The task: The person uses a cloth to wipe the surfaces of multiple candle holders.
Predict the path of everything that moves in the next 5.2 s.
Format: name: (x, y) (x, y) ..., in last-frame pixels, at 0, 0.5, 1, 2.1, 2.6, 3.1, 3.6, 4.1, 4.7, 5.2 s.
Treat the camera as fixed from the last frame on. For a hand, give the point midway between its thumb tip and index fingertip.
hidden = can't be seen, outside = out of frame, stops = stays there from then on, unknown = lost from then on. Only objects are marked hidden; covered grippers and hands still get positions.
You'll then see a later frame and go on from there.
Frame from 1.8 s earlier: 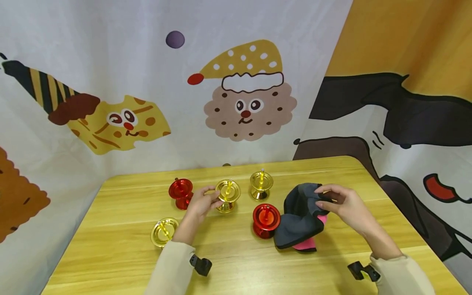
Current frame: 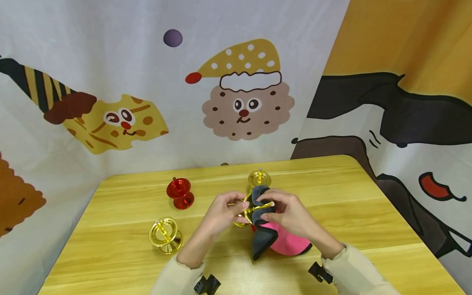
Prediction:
right hand: (260, 211) (266, 208) (276, 200) (278, 200) (263, 214) (269, 215) (264, 218) (262, 214) (265, 215) (263, 211)

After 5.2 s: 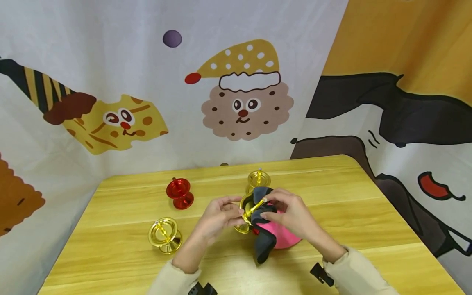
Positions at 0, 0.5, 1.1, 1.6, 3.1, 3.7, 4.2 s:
gold candle holder: (246, 214) (250, 224) (248, 214) (251, 223) (255, 204) (252, 202) (257, 200)
left hand: (245, 208) (251, 214) (248, 211) (249, 210) (249, 203) (251, 195) (254, 207)
right hand: (262, 211) (264, 217) (262, 213) (266, 213) (274, 207) (270, 205) (274, 203)

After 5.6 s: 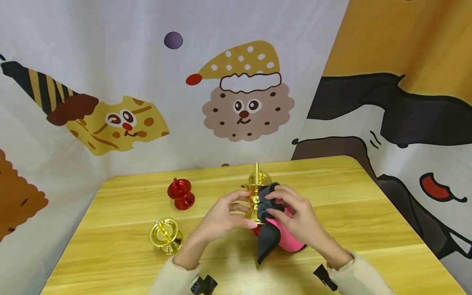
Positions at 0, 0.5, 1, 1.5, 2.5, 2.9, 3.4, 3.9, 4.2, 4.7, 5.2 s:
gold candle holder: (254, 202) (256, 200) (256, 202) (253, 202) (253, 203) (254, 206) (252, 205) (239, 196) (229, 193) (223, 195) (220, 192)
gray and pink cloth: (277, 225) (276, 225) (276, 224) (275, 227) (276, 226) (276, 228) (276, 229) (284, 222) (292, 217) stops
left hand: (256, 209) (256, 206) (253, 209) (258, 210) (251, 207) (247, 207) (247, 196) (231, 190) (223, 189) (216, 194) (212, 192)
right hand: (269, 206) (273, 206) (271, 206) (268, 210) (268, 210) (271, 210) (270, 213) (289, 204) (304, 195) (311, 195) (312, 196)

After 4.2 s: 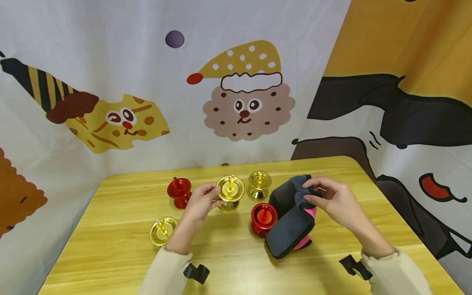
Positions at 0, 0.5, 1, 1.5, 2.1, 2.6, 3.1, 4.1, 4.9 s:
gold candle holder: (229, 193) (223, 194) (220, 192) (219, 187) stops
red candle holder: (180, 193) (180, 193) (180, 193) (180, 193) (180, 193) (180, 193) (180, 193) (181, 195) (195, 179)
left hand: (223, 189) (216, 193) (212, 191) (210, 188) (196, 175) (162, 168) (163, 183) (173, 192) (185, 177)

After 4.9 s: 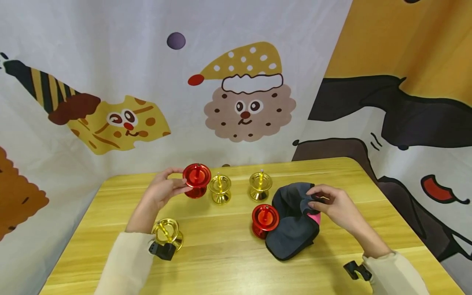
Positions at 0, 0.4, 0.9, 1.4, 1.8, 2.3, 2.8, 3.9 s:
red candle holder: (196, 180) (221, 188) (256, 205) (255, 211) (254, 212) (255, 212) (254, 216) (253, 218)
gray and pink cloth: (294, 220) (295, 216) (285, 225) (280, 230) (278, 231) (279, 232) (284, 231) (278, 233)
left hand: (186, 178) (210, 183) (247, 200) (253, 205) (255, 208) (257, 211) (250, 210) (258, 210)
right hand: (309, 201) (311, 194) (285, 199) (271, 212) (267, 215) (269, 213) (283, 206) (269, 218)

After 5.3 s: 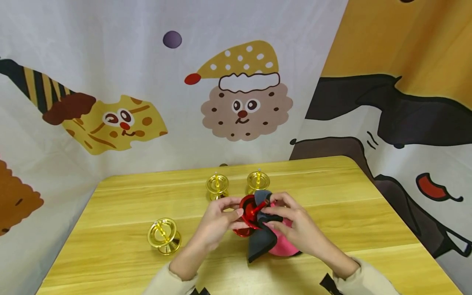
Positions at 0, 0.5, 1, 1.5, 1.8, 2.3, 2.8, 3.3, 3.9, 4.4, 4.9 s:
red candle holder: (249, 215) (254, 220) (259, 228) (250, 216) (255, 225) (254, 224) (247, 215) (249, 219) (250, 209) (254, 218) (250, 205)
gray and pink cloth: (270, 229) (276, 231) (278, 234) (273, 230) (277, 232) (277, 233) (271, 232) (271, 232) (270, 231) (280, 226) (273, 227)
left hand: (246, 207) (251, 210) (254, 215) (247, 213) (252, 214) (251, 218) (244, 213) (248, 215) (247, 212) (246, 209) (242, 196)
right hand: (267, 221) (269, 215) (269, 216) (266, 217) (268, 214) (267, 219) (265, 222) (266, 220) (260, 222) (275, 207) (272, 217)

